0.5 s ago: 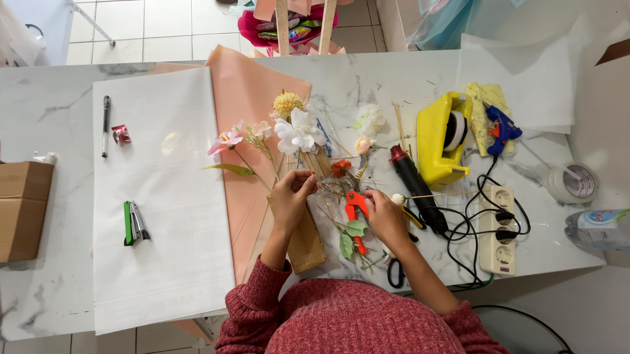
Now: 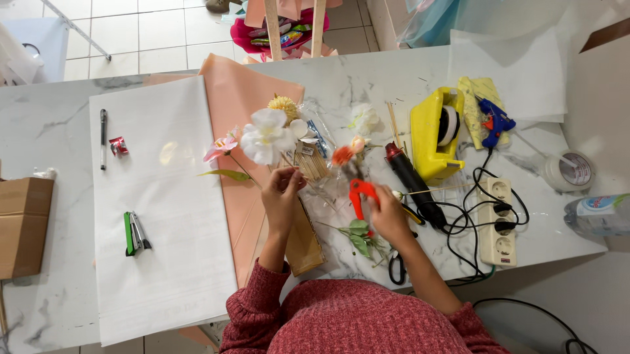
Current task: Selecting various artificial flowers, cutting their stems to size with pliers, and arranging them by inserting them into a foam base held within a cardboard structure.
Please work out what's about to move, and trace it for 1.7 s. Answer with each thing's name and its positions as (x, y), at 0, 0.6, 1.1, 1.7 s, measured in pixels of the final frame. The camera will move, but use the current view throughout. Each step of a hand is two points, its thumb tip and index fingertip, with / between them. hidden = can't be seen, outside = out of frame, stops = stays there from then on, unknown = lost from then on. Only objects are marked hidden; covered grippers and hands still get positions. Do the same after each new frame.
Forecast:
red-handled pruning shears: (358, 189) (353, 202) (338, 192) (344, 190)
large white artificial flower: (268, 138) (255, 139) (255, 140) (281, 140)
orange artificial flower sprig: (345, 160) (372, 140) stops
left hand: (297, 173)/(295, 170) (293, 162)/(292, 162) (297, 160)/(296, 160) (316, 162)/(314, 163)
right hand: (369, 198)/(368, 188) (358, 217)/(336, 201) (335, 209)/(336, 208) (332, 198)/(345, 207)

